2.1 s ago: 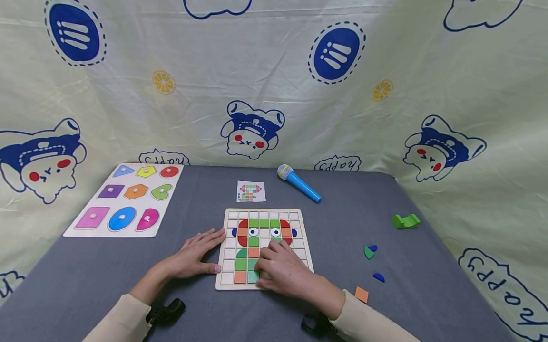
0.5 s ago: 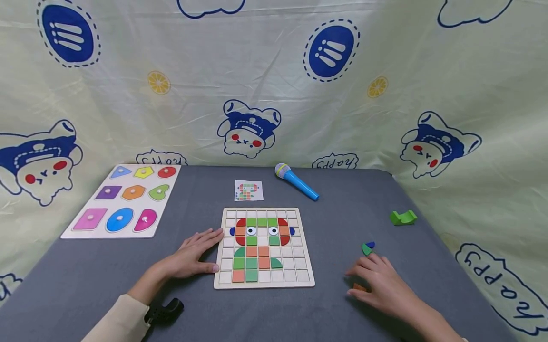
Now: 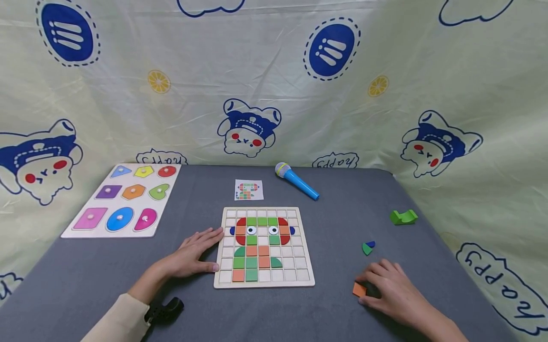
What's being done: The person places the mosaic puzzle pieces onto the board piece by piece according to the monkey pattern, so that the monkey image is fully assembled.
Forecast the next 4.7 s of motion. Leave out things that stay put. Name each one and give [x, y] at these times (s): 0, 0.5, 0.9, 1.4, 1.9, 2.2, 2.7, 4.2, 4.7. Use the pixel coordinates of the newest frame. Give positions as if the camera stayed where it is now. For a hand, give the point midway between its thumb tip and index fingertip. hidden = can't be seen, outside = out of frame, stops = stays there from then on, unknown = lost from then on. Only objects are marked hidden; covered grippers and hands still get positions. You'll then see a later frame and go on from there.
orange square tile: [359, 290] [360, 289] [345, 282] [296, 269] [271, 272] [264, 274] stops
right hand: [365, 290] [370, 292] [355, 284] [308, 269] [282, 273] [278, 273] [276, 273] [368, 254] [378, 256]

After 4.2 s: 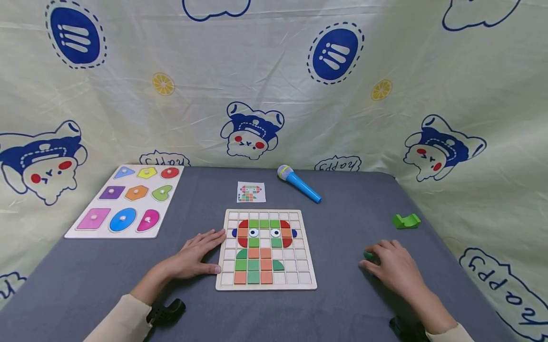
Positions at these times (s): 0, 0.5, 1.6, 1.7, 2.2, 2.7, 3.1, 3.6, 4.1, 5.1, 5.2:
green quarter-circle tile: [368, 255] [369, 254] [348, 251] [340, 252] [283, 263] [239, 272] [228, 277] stops
right hand: [370, 258] [380, 260] [360, 255] [351, 254] [296, 264] [253, 272] [242, 275] [242, 276] [247, 274] [341, 265] [350, 265]

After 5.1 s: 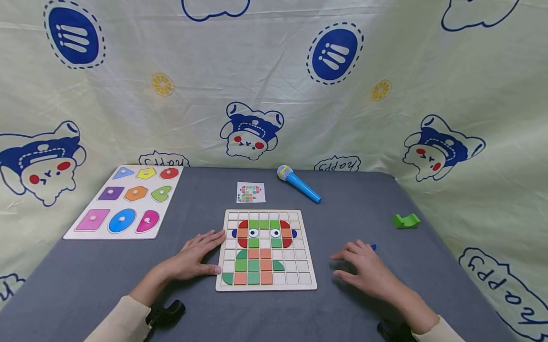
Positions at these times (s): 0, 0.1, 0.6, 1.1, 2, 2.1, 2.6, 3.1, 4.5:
blue semicircle tile: [378, 277] [378, 277] [378, 277] [378, 277] [372, 273] [372, 273] [356, 273] [295, 268] [230, 264]
right hand: [341, 265] [350, 265] [382, 268] [392, 270] [377, 271] [377, 272] [361, 272] [302, 266] [238, 263]

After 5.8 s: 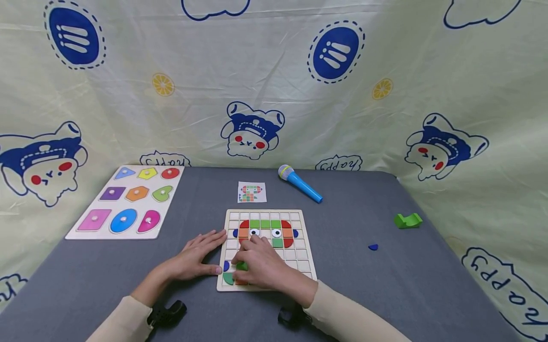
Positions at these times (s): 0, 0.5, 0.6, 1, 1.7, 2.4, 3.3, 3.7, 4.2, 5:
blue semicircle tile: [373, 247] [373, 247] [373, 247] [373, 247] [373, 247] [370, 246] [322, 243] [274, 246] [240, 251] [231, 251]
right hand: [242, 268] [283, 258] [296, 254] [347, 250] [384, 250] [378, 247] [330, 243] [282, 248] [248, 252] [240, 253]

